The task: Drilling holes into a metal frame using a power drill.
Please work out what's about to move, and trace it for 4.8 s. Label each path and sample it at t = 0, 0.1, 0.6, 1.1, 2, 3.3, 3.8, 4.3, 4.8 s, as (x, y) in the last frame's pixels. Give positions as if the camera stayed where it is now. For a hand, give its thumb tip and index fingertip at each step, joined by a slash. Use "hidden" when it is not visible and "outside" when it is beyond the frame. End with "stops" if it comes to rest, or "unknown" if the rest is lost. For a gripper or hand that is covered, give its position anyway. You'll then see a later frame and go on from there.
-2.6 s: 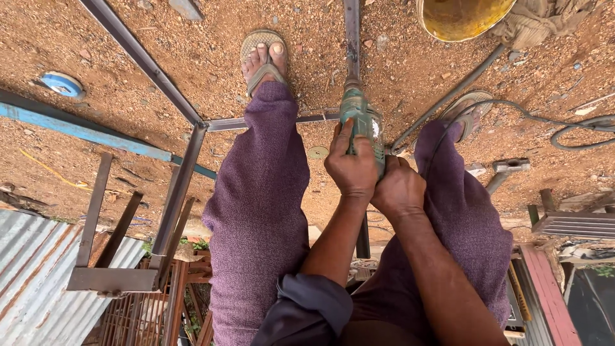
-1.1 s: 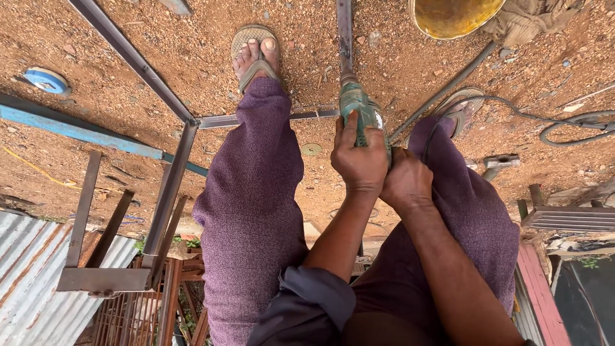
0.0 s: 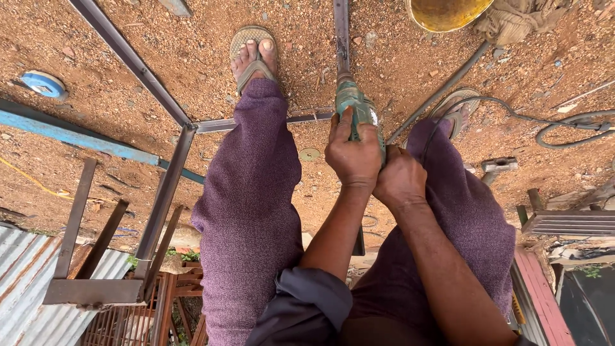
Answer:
green corded power drill: (357, 112) (358, 108) (461, 132) (497, 65) (361, 132) (348, 121) (355, 117) (354, 110) (352, 116)
left hand: (364, 123)/(346, 106) (368, 118)/(348, 100) (472, 203)/(438, 138) (395, 152)/(390, 128) (359, 113)/(354, 106) (357, 131)/(334, 122) (362, 126)/(339, 118) (361, 123)/(336, 115) (357, 123)/(339, 115)
right hand: (367, 171)/(387, 154) (366, 168)/(386, 153) (446, 193)/(468, 173) (468, 137)/(472, 120) (367, 177)/(375, 164) (355, 182)/(379, 152) (355, 178)/(379, 158) (356, 175)/(378, 155) (358, 181)/(378, 153)

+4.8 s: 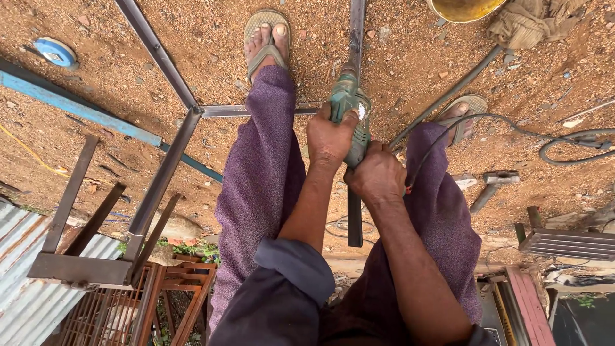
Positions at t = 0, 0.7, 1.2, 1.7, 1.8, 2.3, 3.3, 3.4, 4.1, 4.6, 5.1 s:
left hand: (354, 114)/(336, 107) (364, 114)/(336, 104) (364, 115)/(334, 103) (364, 115)/(340, 107) (364, 114)/(339, 105) (367, 115)/(342, 108) (373, 121)/(336, 103) (372, 123)/(336, 104) (364, 126)/(331, 108) (360, 121)/(331, 104) (363, 121)/(333, 102)

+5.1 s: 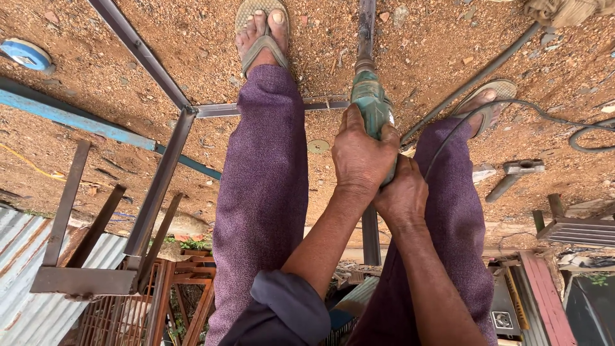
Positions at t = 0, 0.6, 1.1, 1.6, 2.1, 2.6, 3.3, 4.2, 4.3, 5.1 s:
green corded power drill: (372, 109) (374, 108) (373, 108) (359, 113) (352, 108) (357, 101) (360, 99) (363, 98) stops
left hand: (387, 128)/(349, 105) (391, 128)/(349, 102) (389, 128)/(350, 102) (362, 124)/(335, 103) (347, 114)/(333, 102) (356, 112)/(337, 97) (359, 114)/(340, 96) (369, 111)/(343, 91) stops
right hand: (365, 181)/(394, 159) (361, 179)/(391, 160) (359, 180)/(391, 159) (358, 182)/(384, 155) (358, 172)/(384, 153) (361, 169)/(388, 151) (366, 167)/(390, 149) stops

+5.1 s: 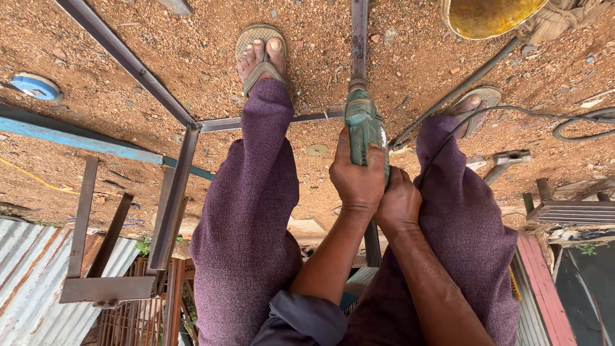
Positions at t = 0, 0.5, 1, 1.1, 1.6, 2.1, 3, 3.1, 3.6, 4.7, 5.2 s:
green corded power drill: (365, 128) (364, 130) (365, 127) (366, 129) (367, 130) (367, 131) (369, 131) (369, 131) (370, 131) (492, 202) (522, 69)
left hand: (371, 147)/(345, 127) (372, 149)/(344, 129) (378, 147)/(345, 127) (377, 147)/(345, 127) (376, 149)/(345, 128) (379, 149)/(346, 130) (379, 151)/(350, 129) (380, 150)/(349, 129) (382, 150)/(349, 131) (458, 233)/(439, 179) (411, 173)/(405, 157)
right hand: (370, 187)/(387, 175) (370, 187)/(388, 174) (375, 183)/(391, 173) (374, 184)/(392, 173) (374, 187)/(394, 172) (375, 187)/(394, 175) (377, 188)/(395, 176) (377, 188)/(395, 176) (377, 189)/(396, 175) (463, 253)/(489, 233) (483, 147)/(490, 135)

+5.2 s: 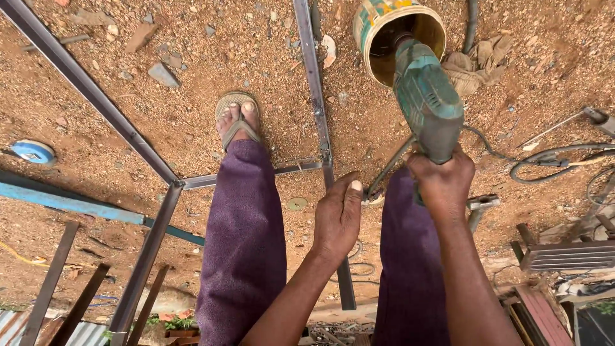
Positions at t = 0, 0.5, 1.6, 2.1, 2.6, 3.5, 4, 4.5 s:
green corded power drill: (428, 96) (375, 238) (380, 248) (376, 234) (372, 221) (366, 209) (365, 214) (363, 217)
left hand: (357, 187)/(356, 178) (347, 162)/(374, 164) (415, 256)/(398, 242) (399, 238)/(382, 221) (386, 224)/(361, 212) (360, 207)/(351, 182) (341, 225)/(344, 220) (328, 238)/(334, 232)
right hand: (415, 160)/(419, 151) (382, 273)/(410, 238) (367, 238)/(380, 215) (375, 231)/(397, 214) (386, 219)/(401, 209) (380, 220)/(399, 206) (381, 215)/(397, 205) (380, 212)/(395, 207)

